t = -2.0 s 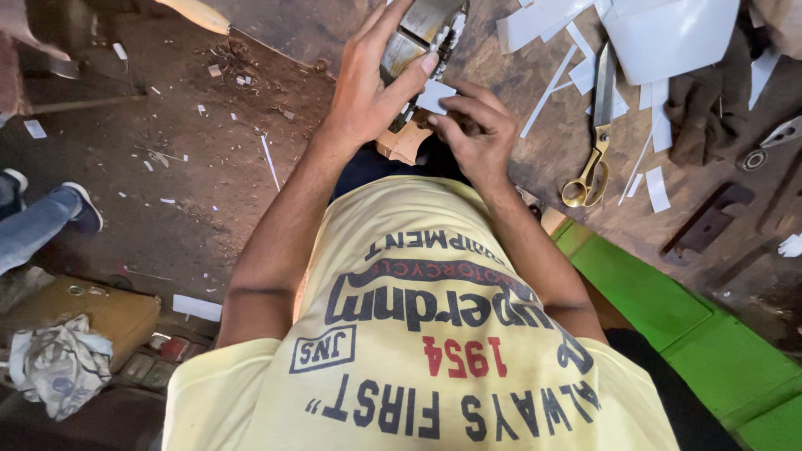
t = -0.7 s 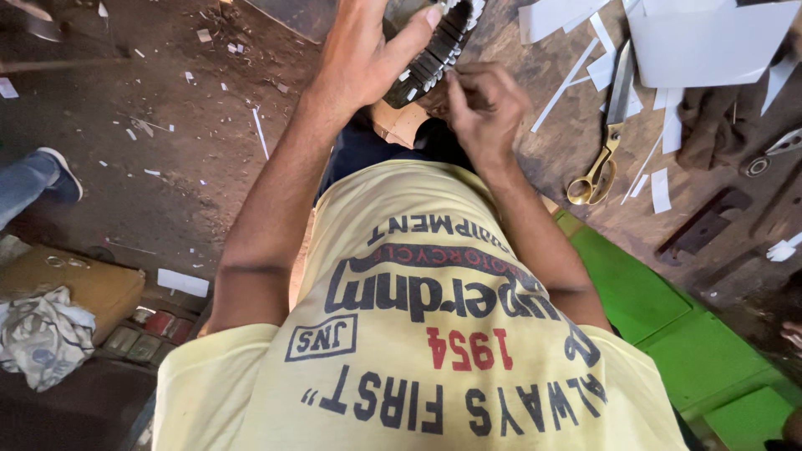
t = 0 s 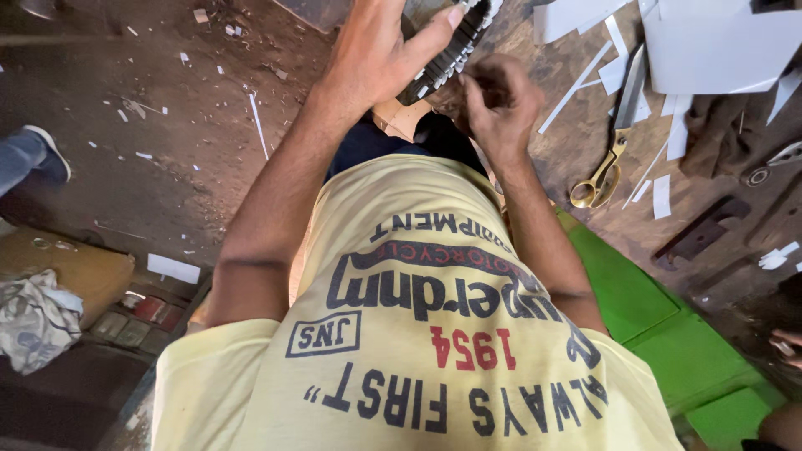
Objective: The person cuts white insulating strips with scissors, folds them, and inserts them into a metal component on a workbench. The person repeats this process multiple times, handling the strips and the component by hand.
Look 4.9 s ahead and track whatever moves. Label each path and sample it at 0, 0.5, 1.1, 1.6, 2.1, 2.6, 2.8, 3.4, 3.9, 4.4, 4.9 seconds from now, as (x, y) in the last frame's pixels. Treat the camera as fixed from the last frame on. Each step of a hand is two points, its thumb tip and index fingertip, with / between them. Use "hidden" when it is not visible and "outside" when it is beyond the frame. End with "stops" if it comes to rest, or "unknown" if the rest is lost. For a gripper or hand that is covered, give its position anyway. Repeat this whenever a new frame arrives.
slotted metal motor stator: hidden hidden (499, 16) (538, 3) (538, 8) outside outside outside stops
small white insulating strip: (461, 71) hidden hidden hidden hidden hidden hidden (679, 37) outside outside outside
right hand: (465, 74)/(478, 61) (464, 62)/(502, 37) (517, 62)/(552, 26) (549, 101)/(568, 86) (564, 128)/(578, 113) (578, 108)/(594, 94) (689, 85)/(749, 88) (673, 68)/(763, 20) outside outside outside

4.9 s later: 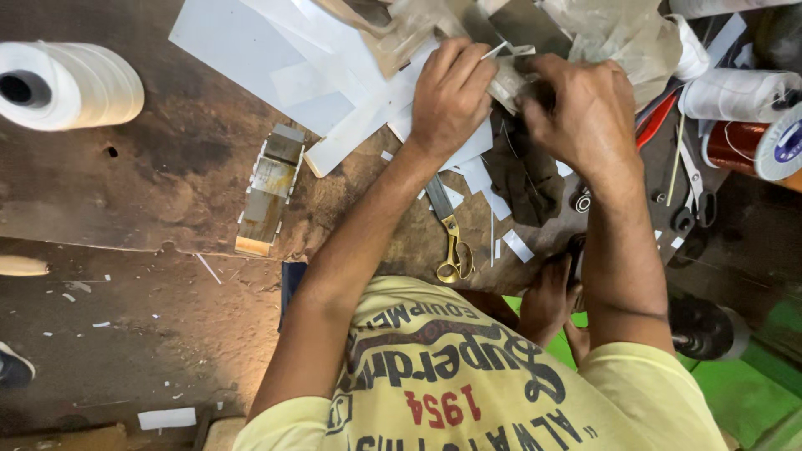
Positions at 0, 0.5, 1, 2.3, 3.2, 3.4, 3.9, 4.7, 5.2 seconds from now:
small white insulating strip: (494, 51) (501, 46) (499, 54) (479, 76) (477, 56) (427, 112) (335, 227) (395, 300) (373, 316)
white insulating sheet: hidden hidden hidden hidden (634, 43) (582, 78) (364, 264) (397, 334) (384, 342)
left hand: (481, 81)/(488, 66) (480, 76)/(501, 56) (479, 80)/(491, 63) (484, 120)/(489, 70) (513, 99)/(497, 63) (473, 155)/(472, 132) (340, 256)/(345, 233) (393, 324)/(399, 316) (377, 342)/(381, 331)
right hand: (525, 97)/(531, 65) (513, 125)/(506, 111) (532, 103)/(545, 78) (498, 91)/(501, 67) outside/(778, 2) (670, 75)/(693, 58) (373, 242)/(370, 232) (411, 313)/(406, 304) (393, 331)/(396, 323)

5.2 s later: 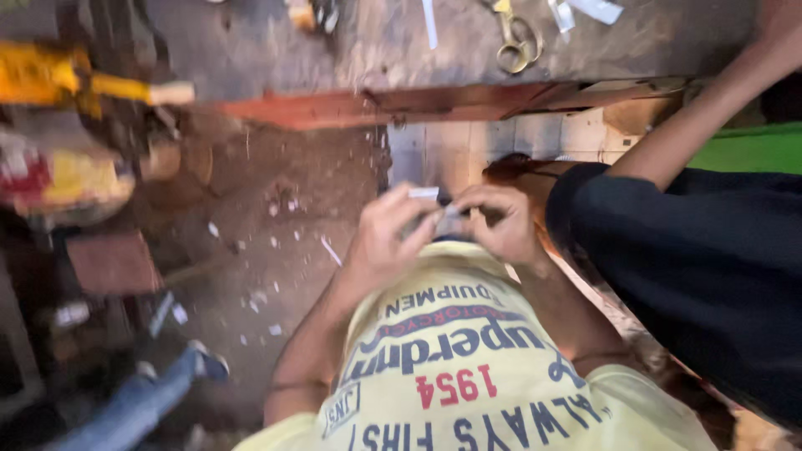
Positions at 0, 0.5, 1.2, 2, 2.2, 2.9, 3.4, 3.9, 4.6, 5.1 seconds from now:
small white insulating strip: (424, 193) (394, 192) (416, 180) (416, 188) (418, 190) (404, 175) (409, 185) (416, 184) (435, 193) (434, 188)
white insulating sheet: (449, 223) (442, 199) (451, 203) (442, 201) (441, 201) (423, 198) (437, 221) (446, 219) (468, 220) (459, 220)
left hand: (435, 218)/(435, 206) (418, 202)/(408, 196) (432, 195)/(431, 187) (431, 202)/(424, 194) (432, 204)/(425, 193) (430, 206)/(417, 184) (421, 202)/(420, 192) (423, 207)/(424, 195) (445, 220)/(442, 203) (444, 218)/(444, 202)
right hand: (459, 215)/(461, 206) (478, 187)/(477, 154) (456, 188)/(454, 181) (451, 202)/(449, 195) (446, 198)/(446, 194) (439, 194)/(439, 191) (440, 208)/(434, 202) (445, 207)/(437, 207) (462, 204)/(456, 206) (458, 209)/(453, 206)

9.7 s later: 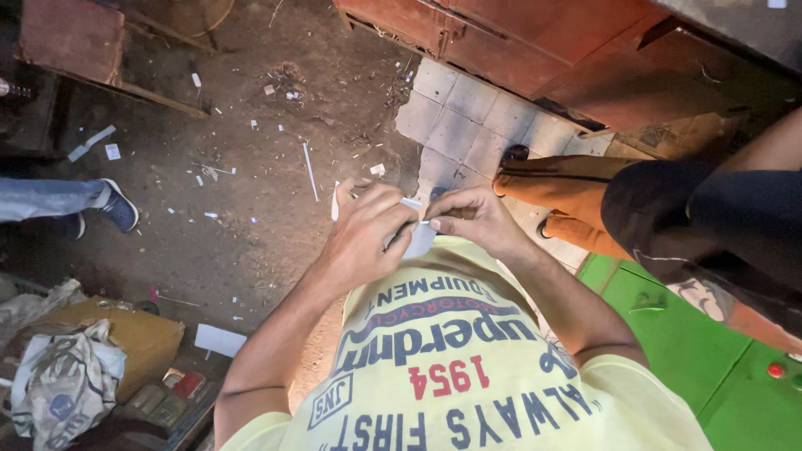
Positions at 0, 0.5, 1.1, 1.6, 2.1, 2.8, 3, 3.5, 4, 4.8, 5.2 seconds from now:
small white insulating strip: (411, 204) (408, 204) (414, 206) (415, 202) (393, 201) (429, 170) (415, 161) (364, 159) (410, 183) (389, 141) (381, 83)
white insulating sheet: (417, 241) (413, 243) (413, 244) (416, 236) (411, 247) (448, 191) (443, 184) (445, 177) (428, 213) (469, 144) (526, 22)
left hand: (408, 234)/(411, 222) (407, 233)/(410, 221) (413, 233)/(414, 223) (415, 231)/(415, 221) (379, 235)/(382, 236) (438, 197)/(434, 185) (422, 192)/(416, 181) (385, 193)/(378, 163) (419, 200)/(417, 192) (398, 156)/(401, 153) (387, 91)/(378, 55)
right hand: (435, 225)/(428, 219) (433, 227)/(428, 223) (430, 228)/(426, 223) (435, 227)/(431, 223) (428, 216)/(420, 178) (455, 184)/(449, 178) (459, 172)/(458, 169) (493, 151)/(494, 150) (430, 201)/(428, 187) (464, 178)/(469, 150) (525, 54)/(542, 16)

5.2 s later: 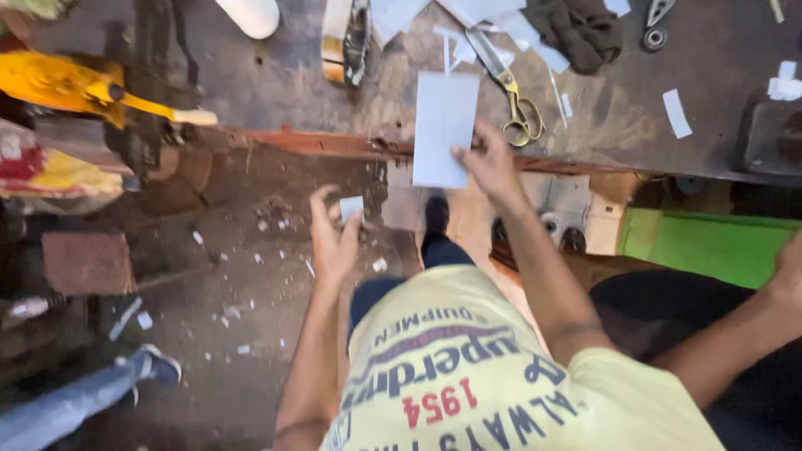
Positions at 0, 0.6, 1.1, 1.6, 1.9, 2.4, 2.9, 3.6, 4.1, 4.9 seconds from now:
small white insulating strip: (351, 209) (408, 167) (436, 153) (433, 134) (429, 129) (427, 100) (434, 99) (433, 102) (441, 109) (446, 104)
white insulating sheet: (445, 129) (450, 116) (450, 102) (449, 78) (440, 69) (437, 47) (448, 53) (446, 61) (455, 69) (456, 49)
gold-handled scissors: (506, 80) (506, 80) (506, 80) (474, 43) (470, 51) (482, 123) (441, 97) (441, 115) (444, 114) (456, 119)
left hand: (357, 213)/(342, 191) (400, 166)/(407, 156) (426, 155)/(419, 131) (423, 139)/(422, 128) (420, 136)/(417, 123) (416, 105)/(412, 92) (425, 104)/(418, 91) (424, 107)/(419, 94) (428, 114)/(426, 97) (426, 108)/(430, 82)
right hand: (453, 150)/(454, 121) (458, 134)/(458, 114) (480, 115)/(477, 99) (508, 146)/(510, 105) (520, 141)/(516, 105) (531, 204)/(494, 215) (472, 204)/(457, 204) (449, 209)/(458, 213) (449, 207)/(459, 213) (452, 211)/(462, 218)

